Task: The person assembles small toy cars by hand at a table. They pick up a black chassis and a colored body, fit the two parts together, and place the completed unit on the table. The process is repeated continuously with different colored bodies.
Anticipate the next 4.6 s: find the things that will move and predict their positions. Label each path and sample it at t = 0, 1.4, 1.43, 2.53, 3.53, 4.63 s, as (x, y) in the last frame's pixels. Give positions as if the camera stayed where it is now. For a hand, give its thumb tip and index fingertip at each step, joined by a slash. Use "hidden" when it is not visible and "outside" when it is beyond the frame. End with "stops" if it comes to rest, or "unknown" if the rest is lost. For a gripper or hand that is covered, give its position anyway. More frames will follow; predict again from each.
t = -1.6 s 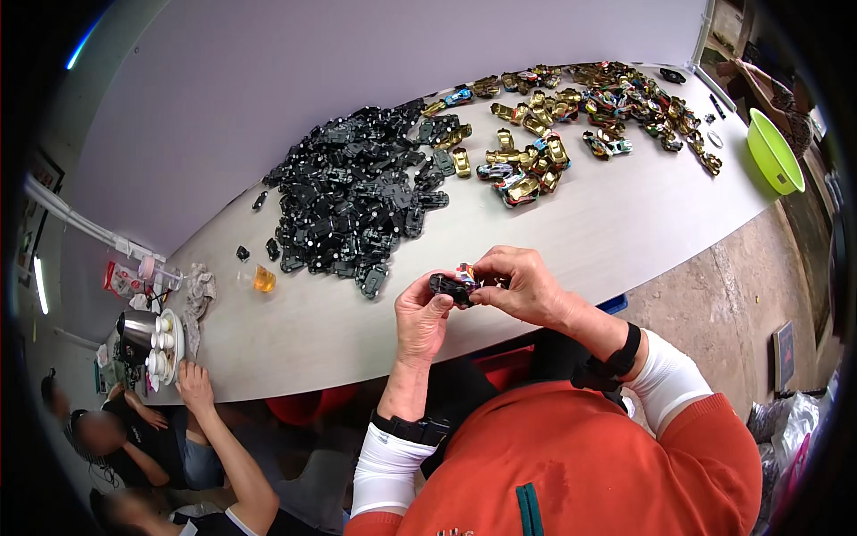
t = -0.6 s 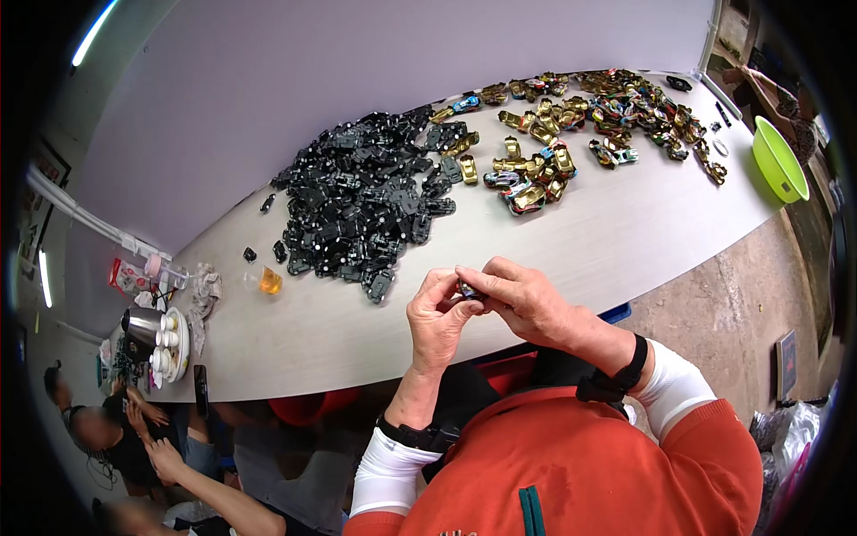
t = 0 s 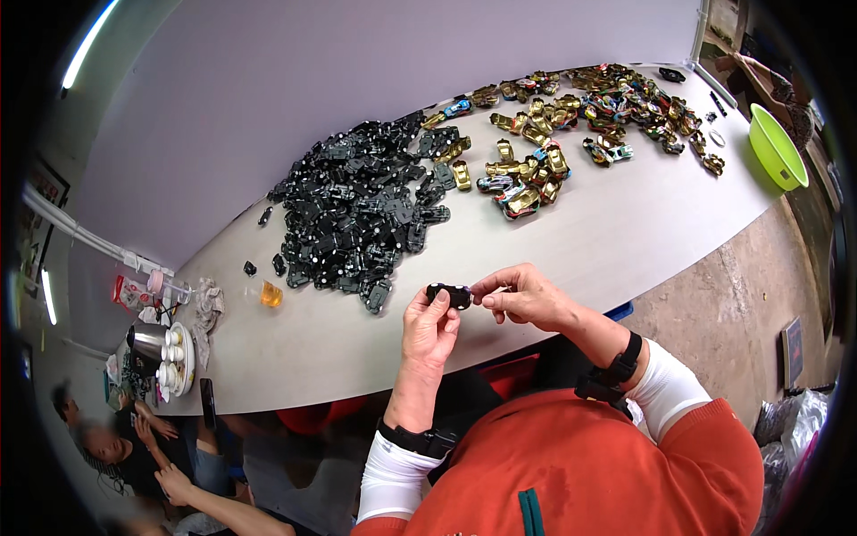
black toy car chassis: (450, 296) (453, 296) (453, 296) (463, 316) (469, 325) hidden
left hand: (445, 291)/(443, 289) (452, 290)/(445, 291) (452, 290)/(445, 291) (470, 310)/(472, 305) (474, 317)/(480, 316) (441, 367)/(438, 354)
right hand: (481, 304)/(472, 294) (481, 299)/(474, 299) (481, 299)/(474, 299) (484, 299)/(474, 300) (491, 309)/(486, 310) (525, 212)/(525, 211)

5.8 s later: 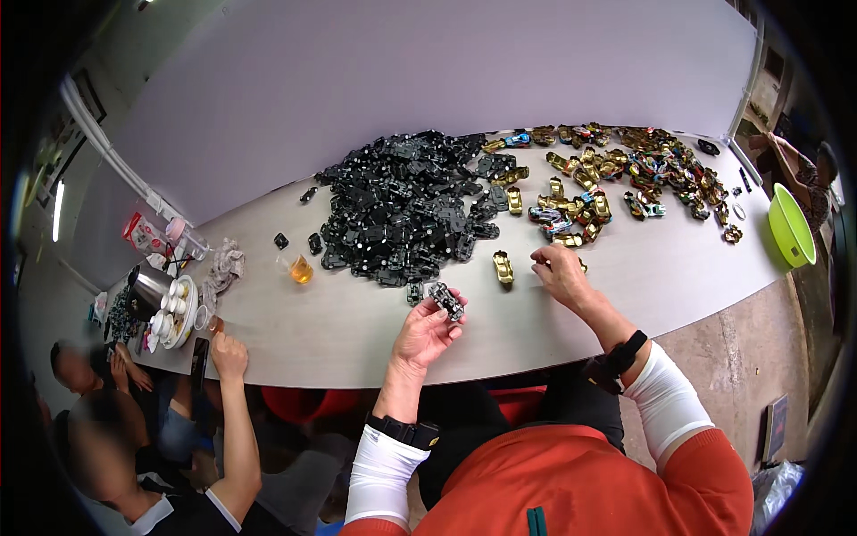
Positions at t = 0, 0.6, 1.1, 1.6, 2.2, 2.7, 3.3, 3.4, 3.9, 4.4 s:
black toy car chassis: (446, 301) (449, 319) (446, 324) (443, 324) (450, 315) (461, 311) (456, 312) (454, 313) (459, 324) (488, 325)
green and gold toy car body: (503, 268) (503, 268) (503, 269) (501, 280) (505, 298) (484, 303) (473, 308) (475, 312) (497, 322) (512, 326)
left hand: (445, 311)/(454, 291) (436, 320)/(459, 311) (435, 322)/(453, 309) (431, 323)/(451, 310) (443, 317)/(455, 303) (459, 313)/(459, 304) (454, 313)/(457, 304) (452, 315)/(455, 304) (455, 330)/(457, 310) (483, 336)/(483, 312)
right hand: (534, 268)/(534, 259) (524, 277)/(532, 276) (528, 266)/(512, 255) (511, 285)/(511, 288) (516, 312)/(518, 311) (495, 302)/(494, 307) (477, 312)/(477, 303) (480, 321)/(479, 312) (497, 333)/(501, 316) (513, 337)/(518, 318)

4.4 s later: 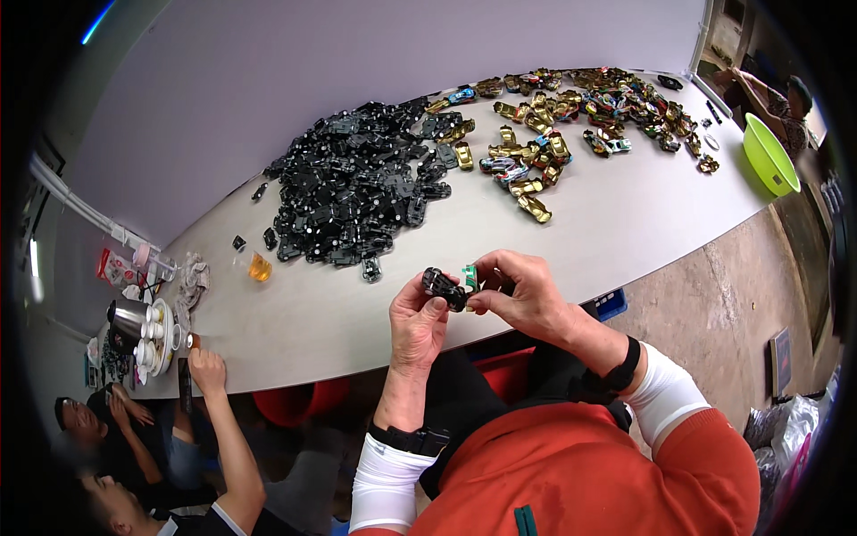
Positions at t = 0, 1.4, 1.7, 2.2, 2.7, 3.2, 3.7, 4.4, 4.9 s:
black toy car chassis: (445, 288) (470, 314) (455, 301) (459, 279) (458, 295) (435, 286) (447, 287) (457, 309) (467, 318)
green and gold toy car body: (473, 285) (467, 302) (454, 291) (455, 287) hidden hidden hidden hidden hidden
left hand: (443, 301)/(439, 275) (460, 293)/(456, 288) (434, 282)/(435, 286) (458, 286)/(450, 277) (437, 293)/(442, 295) (430, 283)/(434, 283) (443, 284)/(449, 284) (460, 302)/(466, 297) (474, 316)/(482, 311)
right hand: (476, 297)/(478, 276) (480, 304)/(461, 285) (476, 307)/(463, 296) (482, 277)/(476, 272) (483, 289)/(474, 288) (485, 291)/(470, 284) (478, 294)/(469, 294) (491, 292)/(480, 291) (486, 305)/(485, 310)

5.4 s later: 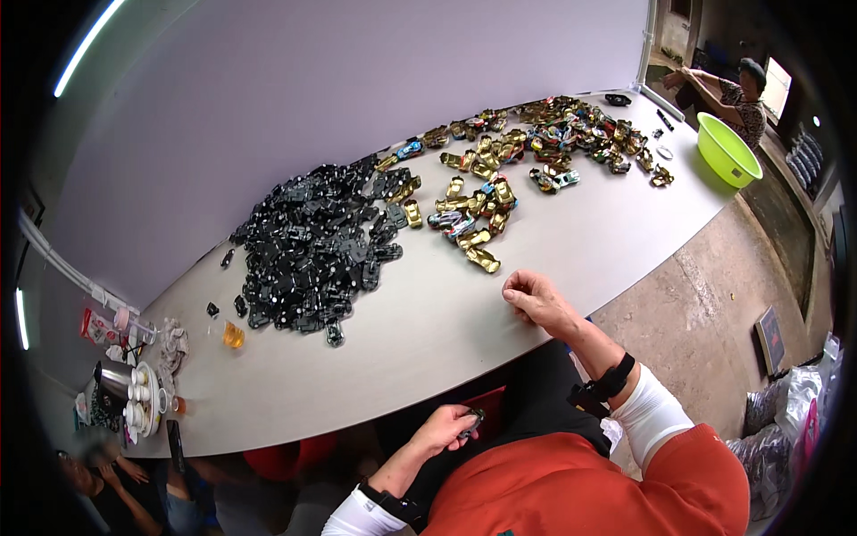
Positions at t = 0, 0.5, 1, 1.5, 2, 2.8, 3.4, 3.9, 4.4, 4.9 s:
black toy car chassis: (333, 334) (333, 334) (341, 339) (430, 323) (430, 340) (436, 337) (441, 329) (426, 337) (431, 343) (436, 347)
white, pink and gold toy car body: (482, 259) (487, 261) (487, 281) (472, 302) (482, 268) (485, 277) (462, 312) (466, 319) (462, 327) (450, 342)
left hand: (474, 412)/(477, 414) (424, 383)/(418, 369) (350, 346)/(336, 339) (432, 338)/(430, 326) (435, 351)/(425, 337) (430, 340)/(429, 325) (434, 330)/(439, 317) (424, 343)/(425, 320) (436, 348)/(434, 322) (449, 358)/(440, 332)
right hand: (502, 299)/(504, 299) (488, 272)/(494, 257) (494, 287)/(501, 290) (477, 303)/(475, 303) (488, 262)/(497, 259) (490, 286)/(488, 269) (471, 321)/(457, 306) (469, 324)/(460, 311) (467, 332)/(457, 317) (462, 349)/(441, 326)

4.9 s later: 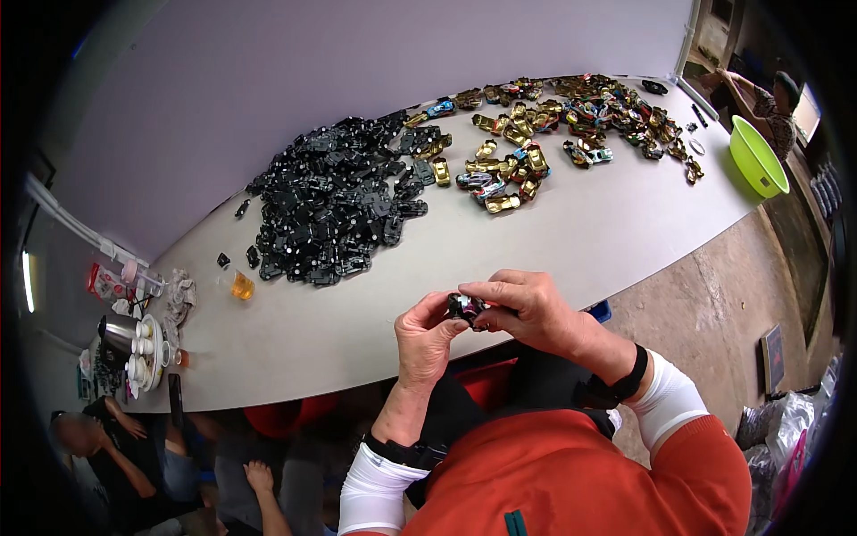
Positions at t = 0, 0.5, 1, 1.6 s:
black toy car chassis: (463, 310) (468, 320) (439, 310) (438, 304)
white, pink and gold toy car body: (471, 307) (469, 316) (453, 302) hidden
left hand: (469, 323)/(461, 295) (479, 330)/(472, 300) (423, 298)/(426, 304) (427, 294)/(421, 305)
right hand: (484, 315)/(465, 289) (488, 324)/(460, 301) (473, 301)/(465, 301) (475, 291)/(474, 297)

